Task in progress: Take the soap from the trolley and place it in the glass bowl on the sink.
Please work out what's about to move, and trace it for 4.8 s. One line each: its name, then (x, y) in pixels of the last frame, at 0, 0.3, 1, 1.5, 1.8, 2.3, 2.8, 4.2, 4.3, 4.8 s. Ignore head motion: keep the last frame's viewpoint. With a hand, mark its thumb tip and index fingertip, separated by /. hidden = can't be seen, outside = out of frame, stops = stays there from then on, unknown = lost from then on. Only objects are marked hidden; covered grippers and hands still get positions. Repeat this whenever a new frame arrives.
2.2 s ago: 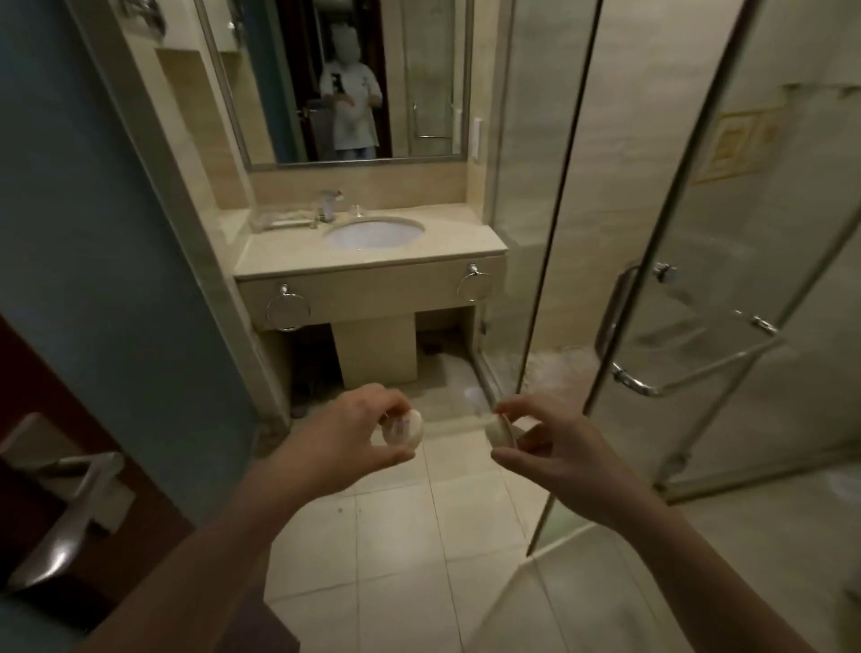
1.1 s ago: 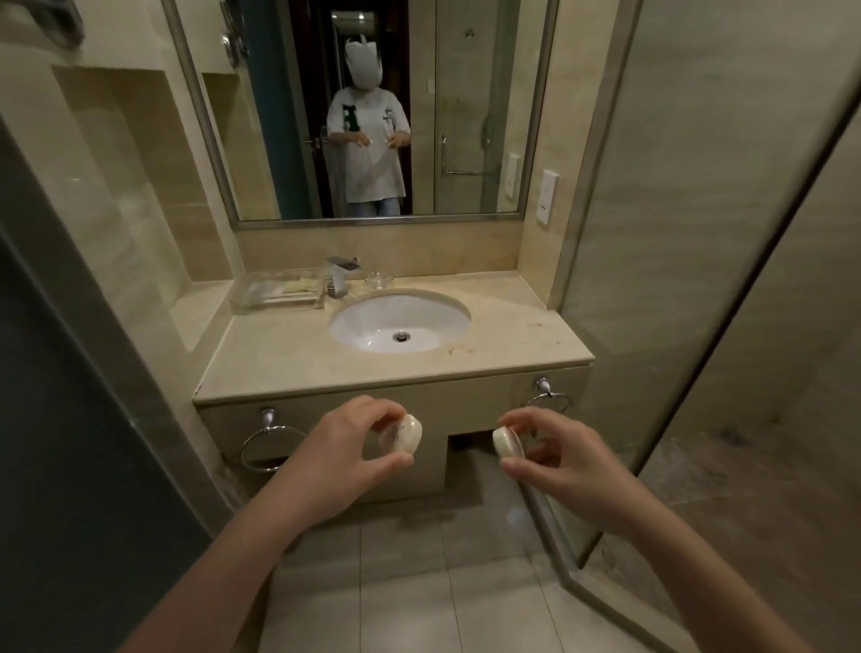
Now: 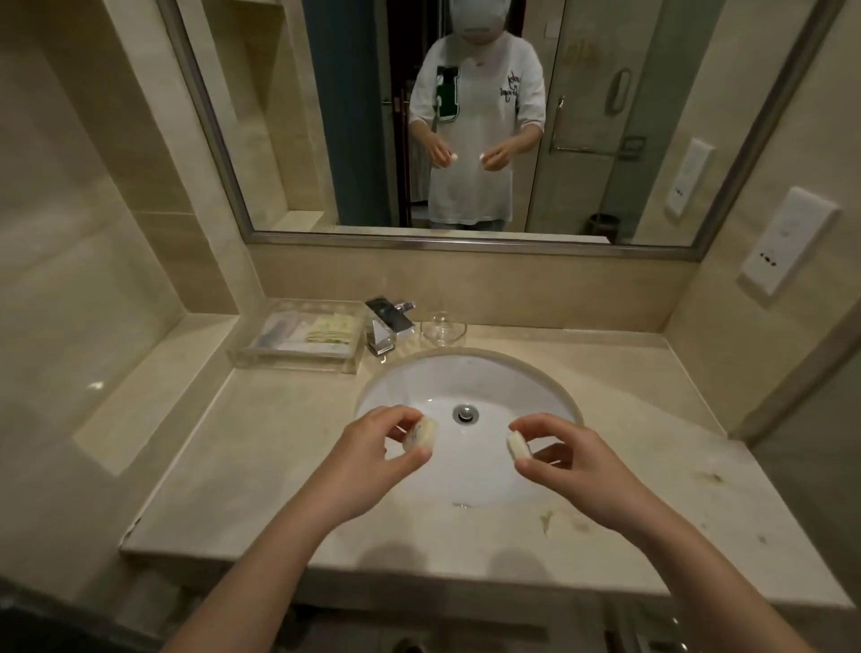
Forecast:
small white soap: (421, 435) (422, 340) (445, 321) (441, 322) (439, 323) (438, 325) (438, 323) hidden hidden hidden
small white soap: (518, 446) (489, 347) (474, 314) (459, 319) (452, 328) (450, 326) (453, 321) hidden hidden hidden
left hand: (432, 444)/(435, 427) (427, 347)/(429, 337) (448, 326)/(440, 314) (446, 322)/(437, 312) (442, 325)/(434, 311) (442, 340)/(435, 326) (441, 328)/(433, 311) outside unknown
right hand: (514, 463)/(507, 437) (484, 362)/(481, 342) (470, 324)/(468, 309) (456, 325)/(451, 313) (449, 329)/(445, 319) (453, 346)/(456, 322) (455, 323)/(450, 302) outside outside unknown

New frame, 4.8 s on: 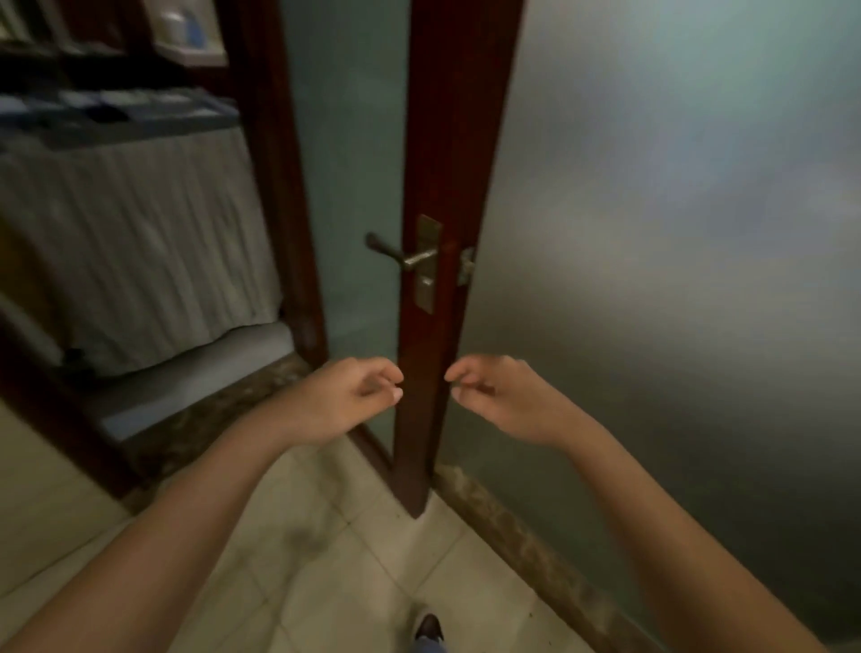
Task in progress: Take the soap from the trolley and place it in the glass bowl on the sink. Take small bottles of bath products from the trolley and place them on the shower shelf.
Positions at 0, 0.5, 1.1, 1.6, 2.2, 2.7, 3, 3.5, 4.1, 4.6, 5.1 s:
small dark bottle with beige label: hidden hidden hidden hidden (42, 121) (42, 121) (42, 121) (45, 126) (55, 103) (55, 103) (29, 77)
small dark bottle with white label: hidden hidden hidden hidden hidden hidden hidden hidden (85, 106) (86, 105) (47, 65)
left hand: (411, 394)/(409, 384) (237, 264)/(244, 265) (90, 214)/(101, 216) (8, 153)/(19, 152) (46, 116)/(52, 114) (48, 99)/(49, 102) (41, 108)/(35, 106) (50, 124)/(47, 125) (53, 101)/(49, 100) (51, 99)/(45, 99) (22, 73)/(17, 71)
right hand: (452, 388)/(442, 379) (275, 261)/(264, 258) (157, 204)/(150, 206) (90, 151)/(83, 154) (106, 112)/(97, 107) (97, 101)/(92, 102) (80, 96)/(75, 96) (84, 99)/(81, 101) (81, 108)/(75, 105) (82, 104)/(79, 103) (42, 61)/(34, 58)

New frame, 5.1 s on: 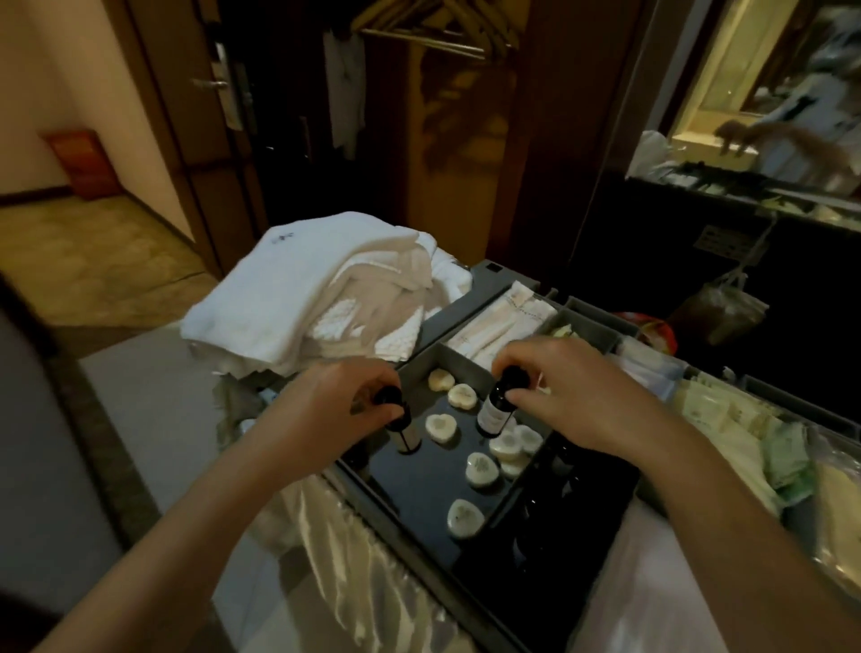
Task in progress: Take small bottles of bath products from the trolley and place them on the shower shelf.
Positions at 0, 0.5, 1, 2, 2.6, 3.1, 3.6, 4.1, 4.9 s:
small dark bottle with beige label: (400, 423) (62, 465) outside hidden hidden hidden hidden hidden hidden
small dark bottle with white label: (500, 403) (170, 410) outside hidden hidden hidden hidden hidden hidden
left hand: (400, 405)/(404, 391) (63, 444)/(78, 422) outside unknown
right hand: (503, 388)/(486, 377) (179, 391)/(142, 387) outside unknown

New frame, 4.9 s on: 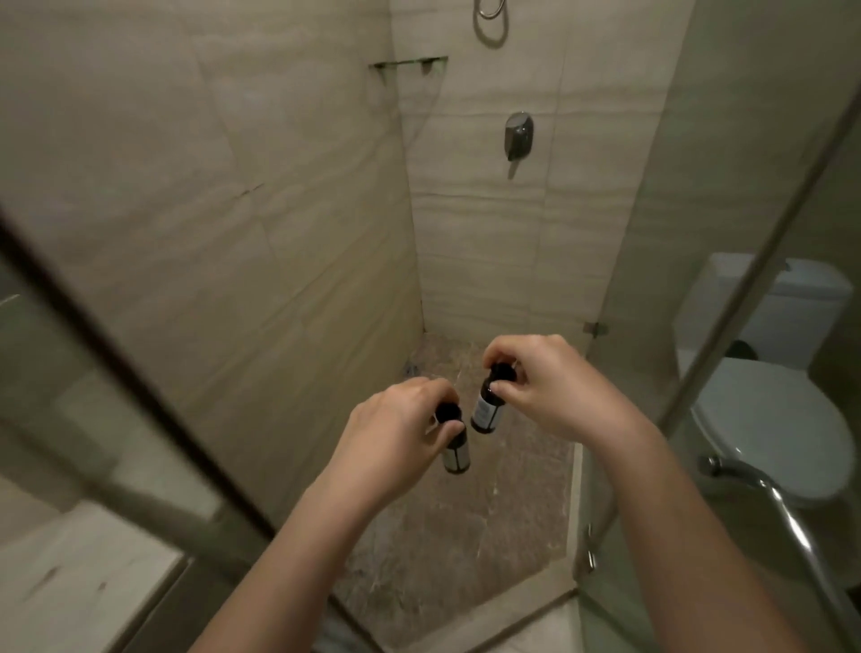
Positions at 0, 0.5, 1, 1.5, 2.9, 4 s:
small dark bottle with beige label: (453, 439) (477, 268) (470, 182) (442, 121) (402, 45) (404, 46)
small dark bottle with white label: (491, 399) (536, 251) (506, 175) (476, 104) (414, 44) (414, 44)
left hand: (462, 415)/(457, 404) (480, 254)/(477, 251) (473, 172)/(473, 171) (444, 110)/(445, 110) (403, 31)/(405, 30) (407, 31)/(407, 30)
right hand: (489, 377)/(480, 367) (538, 236)/(531, 231) (505, 164)/(500, 162) (476, 96)/(472, 93) (408, 33)/(406, 33) (406, 32)/(409, 33)

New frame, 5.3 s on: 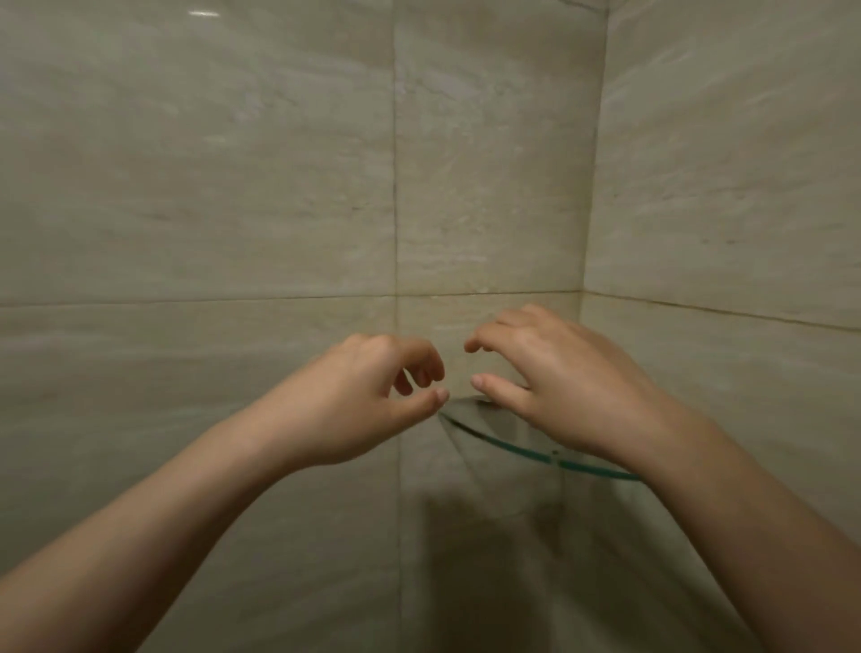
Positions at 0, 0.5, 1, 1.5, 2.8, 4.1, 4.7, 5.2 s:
left hand: (460, 388)/(457, 379) outside unknown
right hand: (456, 366)/(445, 326) outside unknown

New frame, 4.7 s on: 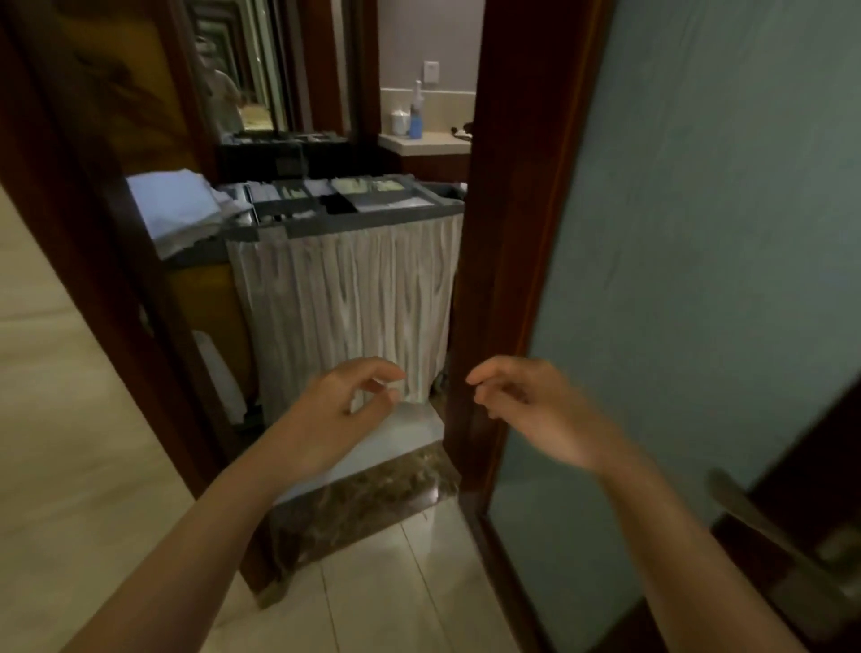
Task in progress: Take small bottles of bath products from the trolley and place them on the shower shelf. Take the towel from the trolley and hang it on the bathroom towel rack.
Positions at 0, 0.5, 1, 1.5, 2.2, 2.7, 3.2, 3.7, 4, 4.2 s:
white towel with red logo: (172, 206) (172, 206) (172, 206) (172, 206) (172, 206) (172, 206) (152, 216) (151, 218) (150, 221) (153, 213)
left hand: (399, 388)/(414, 376) (340, 269)/(345, 277) (344, 204)/(349, 203) (299, 201)/(302, 203) (214, 184)/(216, 184) (191, 162)/(175, 160) (185, 171)/(182, 168) (185, 172)/(180, 171) (193, 174)/(182, 175) (192, 172)/(184, 179)
right hand: (475, 389)/(462, 390) (389, 278)/(377, 279) (369, 212)/(362, 215) (333, 200)/(327, 201) (254, 181)/(250, 184) (211, 166)/(203, 166) (176, 164)/(172, 165) (169, 169)/(166, 169) (178, 172)/(176, 179) (180, 173)/(178, 182)

